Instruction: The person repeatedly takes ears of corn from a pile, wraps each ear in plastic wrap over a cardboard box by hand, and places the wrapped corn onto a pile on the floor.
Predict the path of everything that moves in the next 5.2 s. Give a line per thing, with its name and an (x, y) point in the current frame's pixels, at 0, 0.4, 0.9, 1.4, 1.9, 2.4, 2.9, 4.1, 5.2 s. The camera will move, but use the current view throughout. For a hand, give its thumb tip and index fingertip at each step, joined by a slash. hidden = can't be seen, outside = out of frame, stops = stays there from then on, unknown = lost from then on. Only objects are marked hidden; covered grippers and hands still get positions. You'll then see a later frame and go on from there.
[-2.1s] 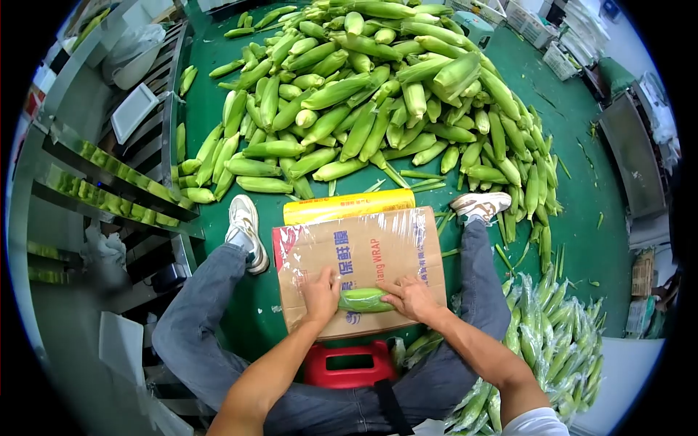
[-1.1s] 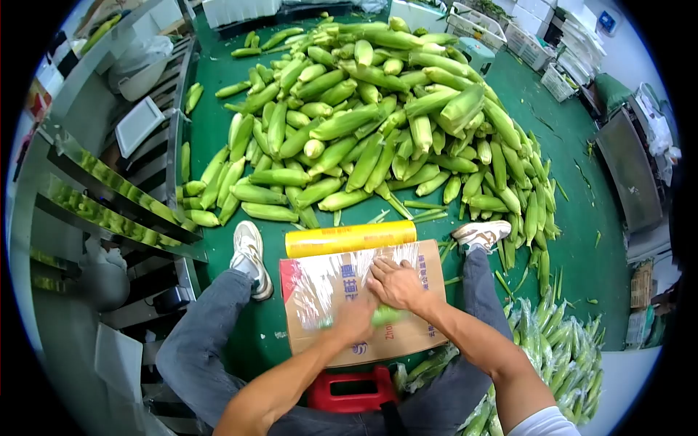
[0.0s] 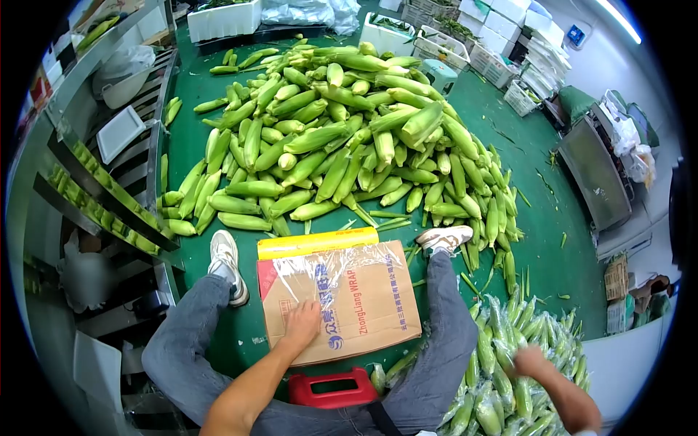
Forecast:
pale green ear of corn: (384, 146) (384, 146) (384, 146) (344, 268) (352, 298) (348, 309) (345, 316) (358, 344) hidden
left hand: (323, 314)/(316, 308) (304, 323)/(305, 322) (304, 344)/(303, 340) (303, 345)/(302, 342) (338, 316)/(333, 297) (327, 325)/(327, 305) (332, 331)/(328, 311) (355, 356)/(357, 339) (312, 311)/(307, 308)
right hand: (505, 380)/(516, 369) (398, 280)/(400, 278) (409, 195)/(409, 205) (364, 279)/(364, 259) (366, 310)/(370, 285) (400, 317)/(402, 317) (368, 308)/(372, 301) (343, 273)/(344, 265) (408, 303)/(420, 284)

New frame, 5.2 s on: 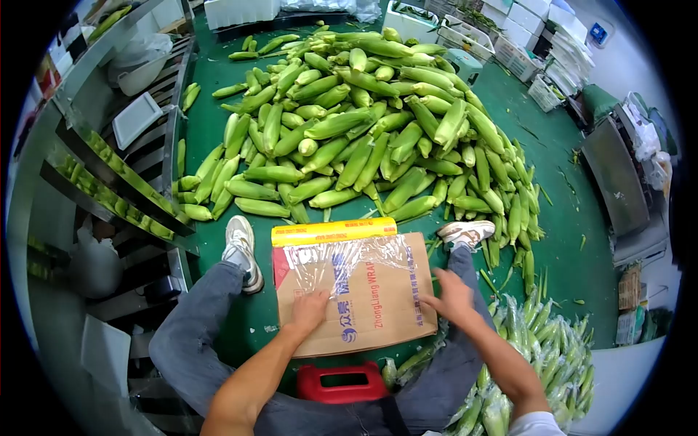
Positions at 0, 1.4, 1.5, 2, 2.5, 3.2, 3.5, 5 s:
green ear of corn: (412, 208) (411, 202) (416, 203) (340, 305) (354, 297) (351, 301) (359, 348) hidden
left hand: (327, 302)/(322, 299) (308, 334)/(306, 330) (307, 332)/(306, 329) (307, 337)/(304, 334) (337, 312)/(340, 290) (331, 315)/(335, 292) (345, 358)/(338, 337) (342, 316)/(337, 310)
right hand: (426, 300)/(440, 280) (409, 199)/(408, 210) (419, 200)/(414, 210) (361, 310)/(351, 287) (361, 308)/(367, 278) (365, 284)/(373, 279) (377, 350)/(379, 333) outside/(512, 434)

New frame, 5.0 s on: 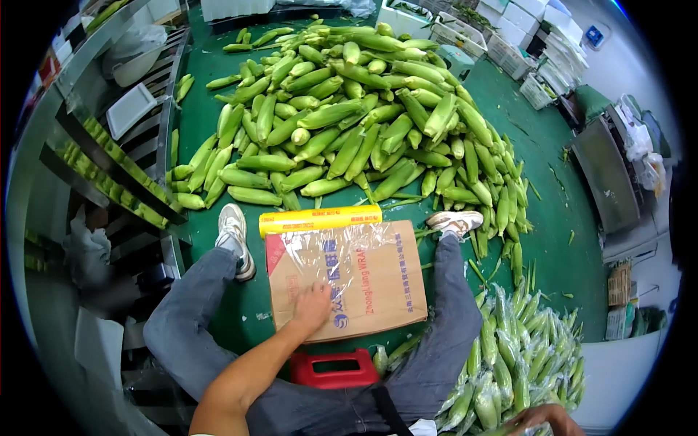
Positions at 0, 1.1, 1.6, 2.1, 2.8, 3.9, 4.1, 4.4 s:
green ear of corn: (394, 181) (394, 181) (378, 221) (336, 281) (344, 285) (361, 306) (366, 383) (384, 345)
left hand: (334, 300)/(328, 294) (298, 320)/(301, 315) (298, 323)/(301, 319) (312, 264)/(308, 262) (313, 299)/(320, 276) (347, 320)/(353, 300) (357, 382)/(365, 370) (368, 339)/(359, 341)
right hand: (509, 429)/(505, 421) (408, 189)/(408, 202) (379, 244)/(384, 228) (357, 295)/(350, 269) (404, 277)/(402, 281) (350, 257)/(353, 246) (349, 262)/(354, 252) (405, 342)/(400, 326)

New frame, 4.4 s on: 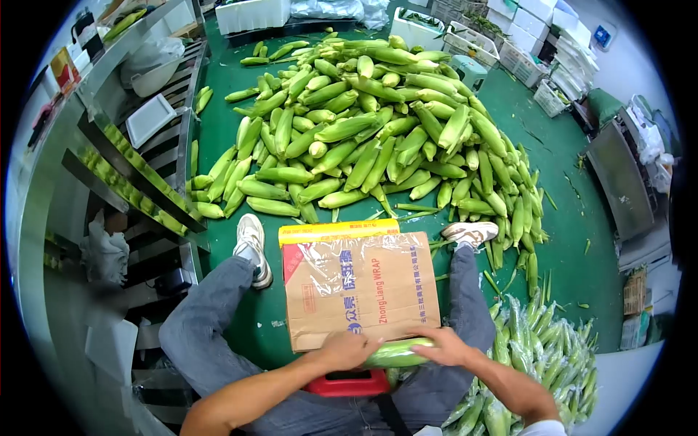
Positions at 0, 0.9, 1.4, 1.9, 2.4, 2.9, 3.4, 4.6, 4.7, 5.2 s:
large green ear of corn: (410, 146) (410, 146) (410, 146) (378, 231) (363, 299) (372, 296) (364, 298) (372, 346) (373, 393) (434, 370)
left hand: (380, 347)/(370, 349) (314, 312)/(314, 311) (319, 341)/(321, 338) (314, 343)/(319, 340) (336, 288)/(331, 290) (352, 311)/(350, 284) (346, 312)/(347, 287) (367, 362)/(374, 348) (368, 401)/(376, 396) (430, 350)/(414, 349)
right hand: (415, 350)/(411, 335) (423, 273)/(424, 269) (426, 181)/(427, 196) (390, 251)/(391, 230) (384, 315)/(376, 284) (408, 317)/(415, 303) (390, 269)/(391, 273) (364, 272)/(367, 263) (366, 275)/(368, 268) (456, 361)/(440, 381)

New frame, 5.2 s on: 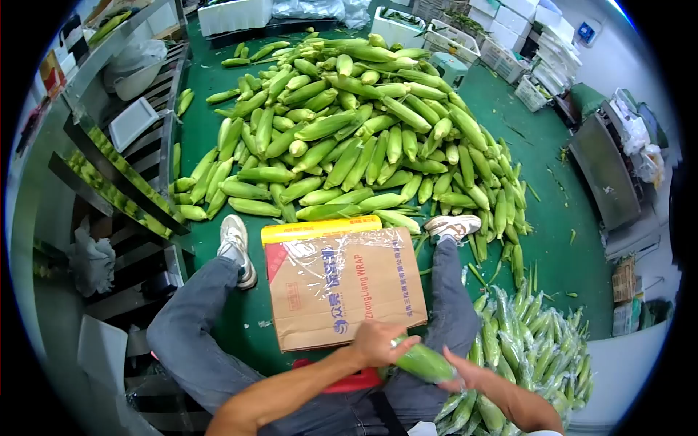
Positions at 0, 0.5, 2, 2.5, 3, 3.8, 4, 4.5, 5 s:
green ear of corn: (329, 211) (329, 211) (341, 290) (360, 283) (353, 295) (354, 246) (353, 277) (353, 354) hidden
left hand: (416, 341)/(401, 341) (330, 283)/(324, 275) (310, 314)/(307, 316) (335, 301)/(339, 277) (328, 310)/(334, 285) (344, 253)/(349, 236) (341, 291)/(349, 270) (346, 349)/(360, 357) (325, 307)/(318, 296)
right hand: (445, 352)/(430, 373) (480, 333)/(496, 329) (361, 300)/(354, 277) (374, 292)/(393, 272) (373, 264)/(375, 270) (354, 232)/(353, 230) (354, 261)/(353, 249) (378, 332)/(368, 317) (508, 411)/(516, 410)

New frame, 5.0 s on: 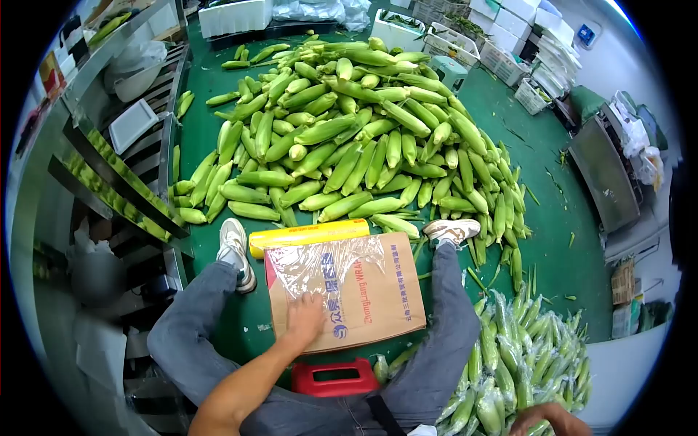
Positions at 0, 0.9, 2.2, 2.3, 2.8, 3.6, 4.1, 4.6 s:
pale green ear of corn: (396, 226) (396, 226) (348, 306) (352, 303) (349, 305) (350, 306) (362, 336) (418, 359)
left hand: (324, 311)/(317, 301) (309, 345)/(310, 342) (329, 297)/(327, 292) (337, 312)/(333, 294) (326, 320)/(327, 300) (324, 275)/(315, 261) (358, 345)/(363, 329) (406, 373)/(394, 356)
right hand: (506, 414)/(514, 413) (432, 306)/(432, 308) (365, 313)/(359, 286) (366, 309)/(369, 280) (402, 285)/(403, 289) (355, 257)/(362, 254) (351, 276)/(351, 266) (441, 334)/(432, 345)

